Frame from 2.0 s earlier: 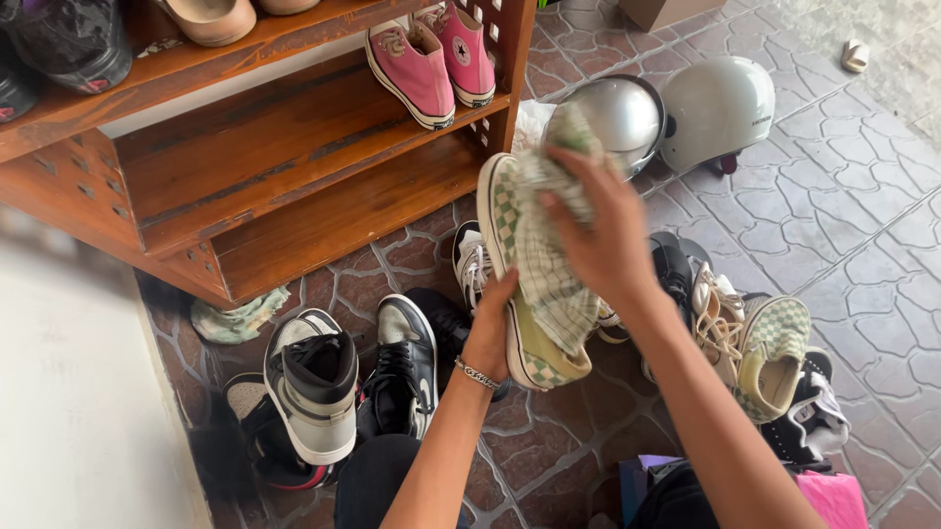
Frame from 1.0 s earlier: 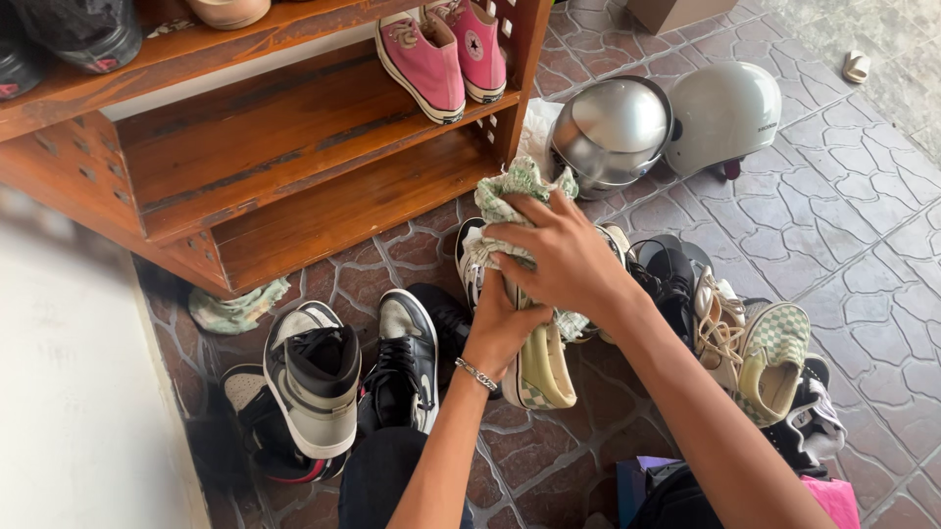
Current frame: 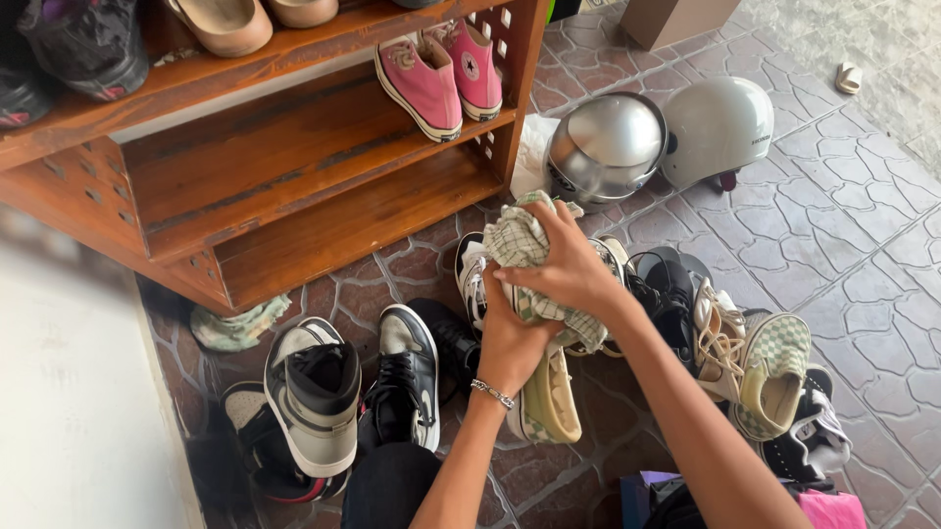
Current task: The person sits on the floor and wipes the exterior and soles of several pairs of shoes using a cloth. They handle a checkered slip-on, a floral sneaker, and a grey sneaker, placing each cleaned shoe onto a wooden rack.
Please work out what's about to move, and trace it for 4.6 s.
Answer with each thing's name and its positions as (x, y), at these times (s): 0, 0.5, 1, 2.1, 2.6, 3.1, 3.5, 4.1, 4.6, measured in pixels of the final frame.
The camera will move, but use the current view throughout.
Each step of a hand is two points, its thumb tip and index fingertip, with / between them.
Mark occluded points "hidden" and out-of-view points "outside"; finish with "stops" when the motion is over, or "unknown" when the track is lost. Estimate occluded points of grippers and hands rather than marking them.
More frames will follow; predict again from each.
green checkered slip-on shoe: (541, 338) (544, 340) (533, 354) (515, 331) (514, 338) (542, 349) (521, 341) (542, 369) (501, 340)
green and white plaid cloth: (537, 264) (565, 245) (502, 267) (535, 267) (533, 298) (578, 271) (564, 358) (560, 313) (553, 347)
left hand: (561, 322)/(500, 257) (552, 286)/(518, 248) (531, 301)/(513, 274) (510, 284)/(493, 256) (478, 273)/(477, 264) (550, 289)/(539, 271) (478, 280)/(474, 269) (524, 300)/(518, 289) (440, 285)/(450, 276)
right hand: (501, 279)/(520, 209) (558, 208)/(553, 189) (496, 316)/(485, 280) (534, 218)/(528, 212) (528, 255)/(524, 274) (589, 244)/(579, 246) (556, 296)/(556, 317) (562, 276)/(549, 283) (527, 315)/(521, 313)

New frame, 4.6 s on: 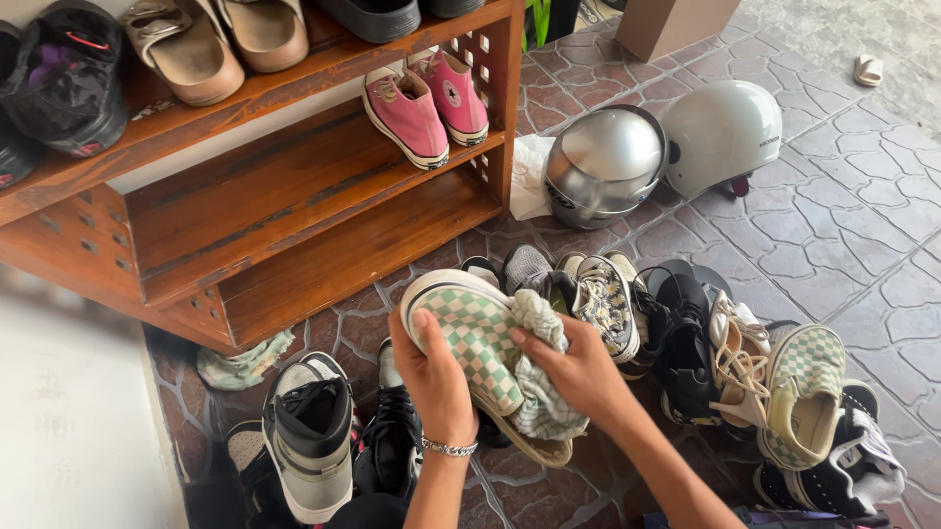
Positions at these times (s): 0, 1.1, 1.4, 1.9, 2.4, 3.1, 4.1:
green checkered slip-on shoe: (485, 364) (537, 333) (541, 333) (550, 325) (551, 313) (520, 290) (548, 291)
green and white plaid cloth: (544, 367) (523, 307) (533, 293) (610, 292) (543, 299) (519, 345) (589, 280)
left hand: (418, 313)/(432, 302) (497, 342)/(496, 327) (509, 331)/(498, 319) (516, 319)/(500, 311) (490, 326)/(496, 317) (448, 319)/(470, 313) (488, 333)/(503, 314)
right hand: (514, 337)/(511, 333) (495, 356)/(486, 317) (511, 323)/(511, 296) (605, 246)/(609, 254) (503, 316)/(509, 288) (478, 377)/(501, 379) (565, 282)/(578, 276)

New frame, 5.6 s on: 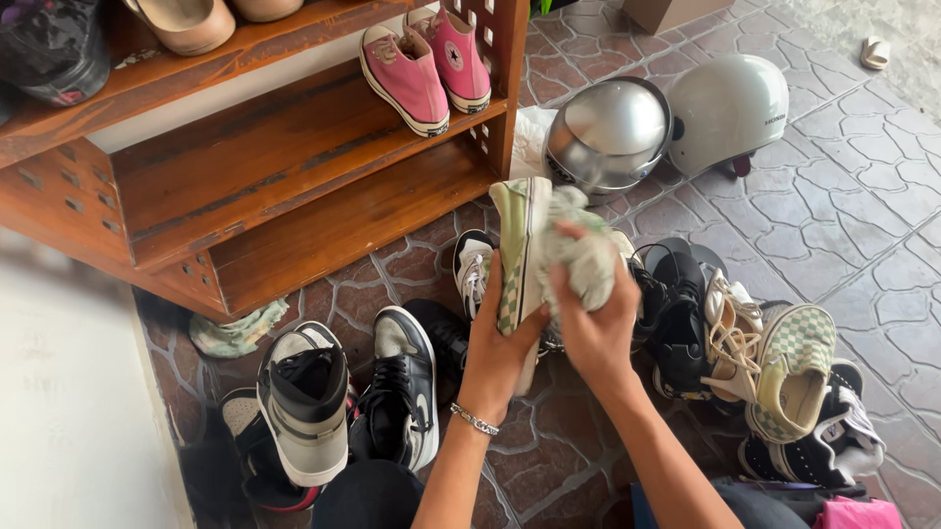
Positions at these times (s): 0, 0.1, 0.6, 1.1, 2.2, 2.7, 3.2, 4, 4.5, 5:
green checkered slip-on shoe: (522, 279) (522, 287) (537, 300) (534, 298) (529, 291) (548, 302) (544, 315) (499, 298) (508, 304) (491, 301)
green and white plaid cloth: (576, 253) (530, 250) (560, 233) (534, 272) (594, 240) (591, 211) (599, 230) (516, 288) (538, 277) (507, 295)
left hand: (548, 313)/(500, 253) (547, 319)/(503, 266) (560, 333)/(525, 268) (530, 313)/(534, 283) (542, 322)/(511, 267) (565, 351)/(544, 280) (571, 364)/(483, 268) (530, 334)/(507, 293) (532, 346)/(504, 293) (528, 328)/(508, 314)
right hand: (553, 268)/(557, 239) (526, 292)/(525, 250) (553, 270)/(557, 216) (540, 288)/(543, 260) (593, 248)/(591, 244) (596, 229)/(610, 205) (562, 262)/(570, 216) (513, 336)/(512, 298) (522, 306)/(528, 282) (503, 360)/(494, 333)

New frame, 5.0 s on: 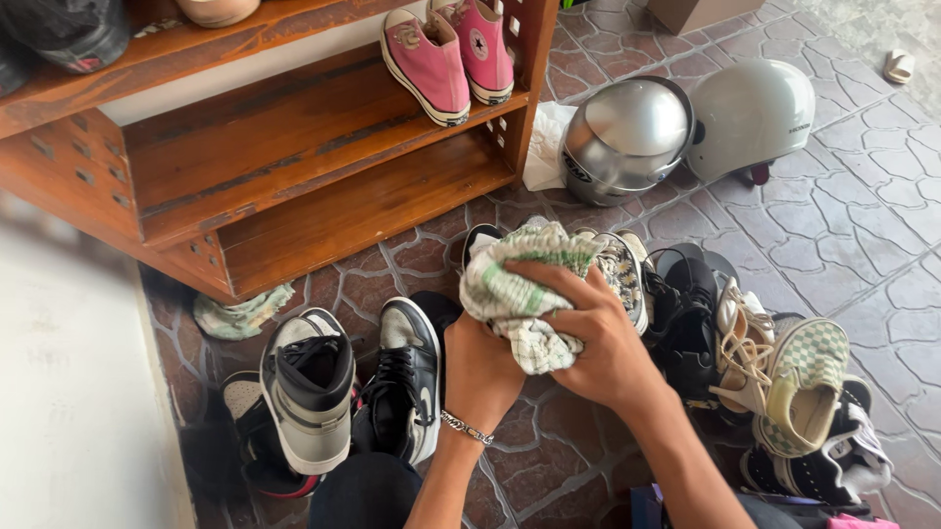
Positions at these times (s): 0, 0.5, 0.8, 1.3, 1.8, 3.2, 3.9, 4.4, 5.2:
green checkered slip-on shoe: (507, 294) (535, 290) (543, 298) (550, 306) (524, 303) (489, 301) (549, 287) (557, 274) (561, 279)
green and white plaid cloth: (526, 288) (587, 265) (588, 265) (666, 270) (545, 281) (559, 291) (653, 241) (532, 293) (671, 254)
left hand: (545, 323)/(524, 308) (571, 333)/(518, 287) (581, 351)/(518, 287) (568, 338)/(521, 286) (562, 332)/(517, 270) (486, 362)/(447, 264) (528, 330)/(497, 290) (530, 322)/(494, 307) (530, 328)/(501, 307)
right hand: (518, 355)/(511, 327) (585, 260)/(570, 248) (592, 255)/(556, 246) (699, 234)/(693, 226) (532, 316)/(533, 306) (594, 263)/(565, 249) (641, 239)/(645, 232) (517, 319)/(525, 280) (705, 238)/(668, 207)

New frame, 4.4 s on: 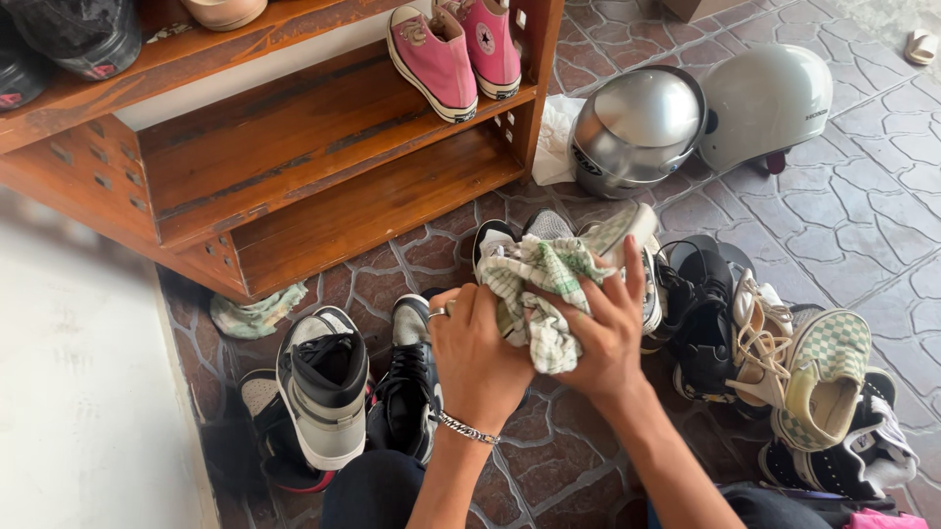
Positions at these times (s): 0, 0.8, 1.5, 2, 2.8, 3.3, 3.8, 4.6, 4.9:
green checkered slip-on shoe: (566, 272) (570, 277) (505, 295) (523, 310) (532, 300) (560, 309) (542, 315) (491, 335) (475, 323)
green and white plaid cloth: (541, 291) (683, 249) (520, 305) (608, 257) (584, 289) (677, 235) (576, 285) (548, 297) (549, 314)
left hand: (540, 320)/(503, 306) (539, 327)/(510, 306) (524, 320)/(500, 285) (552, 341)/(549, 295) (532, 321)/(521, 295) (567, 329)/(555, 297) (573, 337)/(560, 303) (434, 289)/(449, 276) (363, 284)/(390, 261)
right hand: (527, 318)/(534, 278) (718, 232)/(679, 201) (524, 342)/(522, 309) (627, 238)/(633, 229) (603, 252)/(593, 244) (685, 216)/(723, 193) (560, 294)/(577, 280) (523, 304)/(523, 296) (540, 341)/(541, 295)

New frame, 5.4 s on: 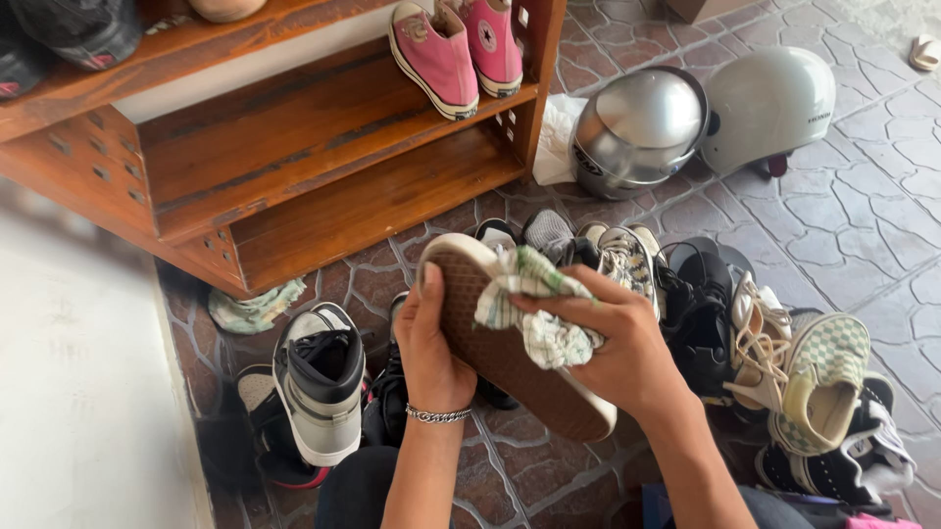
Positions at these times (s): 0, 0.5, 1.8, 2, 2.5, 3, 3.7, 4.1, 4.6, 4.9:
green checkered slip-on shoe: (512, 338) (476, 316) (531, 370) (534, 377) (532, 389) (530, 384) (486, 350) (478, 346) (476, 345) (427, 331)
green and white plaid cloth: (537, 304) (634, 345) (562, 282) (589, 256) (519, 289) (582, 275) (562, 402) (620, 406) (579, 373) (566, 359)
left hand: (427, 273)/(456, 268) (350, 283)/(382, 261) (479, 276)/(541, 283) (474, 281)/(538, 285) (473, 284)/(527, 277) (499, 277)/(556, 309) (391, 277)/(470, 262) (381, 291)/(474, 262) (373, 299)/(463, 267) (311, 328)/(355, 273)
right hand: (550, 351)/(517, 293) (612, 352)/(605, 311) (558, 278)/(568, 234) (584, 253)/(621, 203) (532, 336)/(529, 300) (586, 286)/(586, 251) (520, 356)/(549, 373) (589, 346)/(568, 333) (555, 324)/(554, 309) (565, 297)/(559, 304)

